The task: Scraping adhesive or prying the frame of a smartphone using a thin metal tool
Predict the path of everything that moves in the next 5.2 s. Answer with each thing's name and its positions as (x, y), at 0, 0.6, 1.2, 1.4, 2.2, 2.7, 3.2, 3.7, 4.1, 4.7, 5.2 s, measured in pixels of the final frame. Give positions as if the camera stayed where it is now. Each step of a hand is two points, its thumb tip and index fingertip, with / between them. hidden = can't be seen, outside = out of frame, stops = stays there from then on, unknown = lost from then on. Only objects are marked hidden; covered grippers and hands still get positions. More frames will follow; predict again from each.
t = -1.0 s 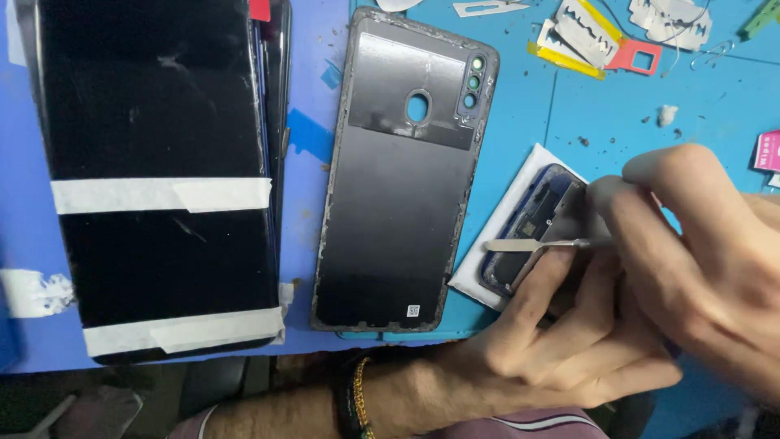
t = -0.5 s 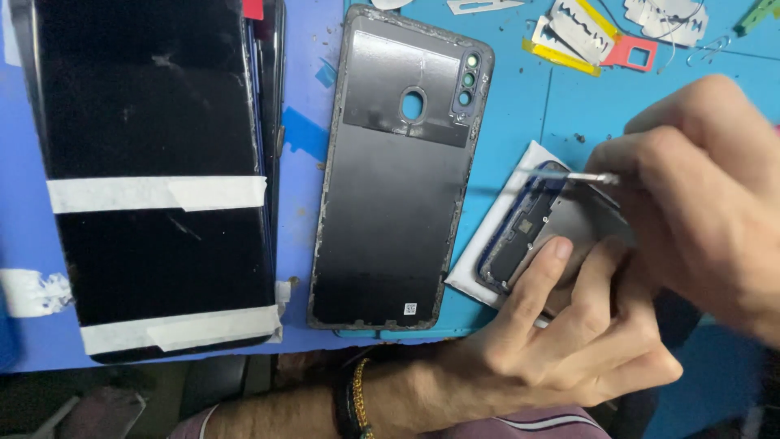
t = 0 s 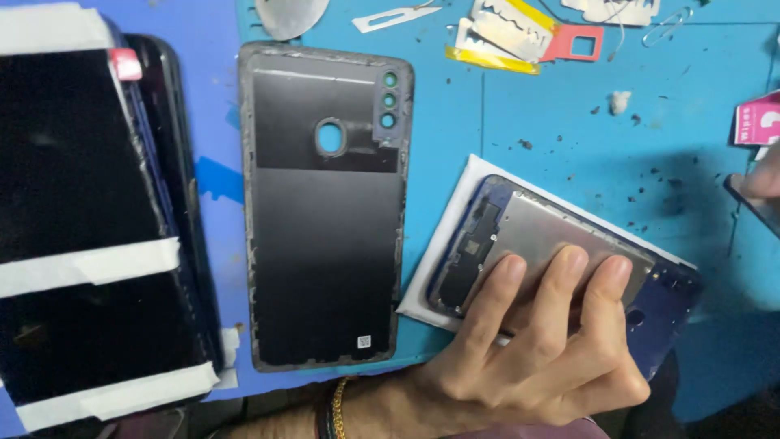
thin metal pry tool: (610, 204) (666, 220) (627, 249) (632, 251) (634, 245) (641, 234) (652, 233) (642, 220) (608, 206) (637, 220) (675, 202)
left hand: (627, 285)/(605, 311) (615, 317)/(627, 296) (615, 290)/(586, 291) (610, 284)/(576, 284) (608, 268)/(572, 280) (616, 260)/(568, 284) (596, 254)/(569, 274) (599, 252)/(566, 279) (602, 264)/(560, 278) (608, 250)/(562, 282) (599, 283)/(563, 294)
right hand: (698, 160)/(705, 121) (708, 239)/(691, 230) (661, 291)/(684, 300) (681, 299)/(655, 267) (670, 282)/(653, 250) (676, 262)/(669, 247) (683, 259)/(662, 237) (696, 269)/(662, 228) (665, 247)/(642, 231) (719, 266)/(674, 231) (729, 201)/(695, 201)

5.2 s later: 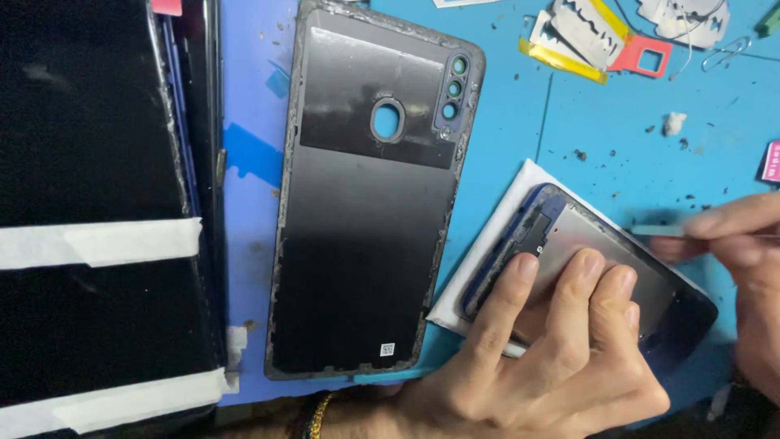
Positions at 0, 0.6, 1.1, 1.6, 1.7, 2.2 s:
thin metal pry tool: (680, 232) (661, 242) (658, 242) (659, 241) (638, 236) (647, 240)
left hand: (648, 312)/(614, 320) (631, 298)/(609, 305) (628, 285)/(600, 303) (629, 279)/(600, 305) (629, 280)/(600, 309) (644, 290)/(609, 312)
right hand: (732, 236)/(699, 233) (719, 248)/(677, 242) (716, 251)/(674, 244) (713, 256)/(678, 247) (698, 253)/(668, 249) (695, 251)/(660, 254)

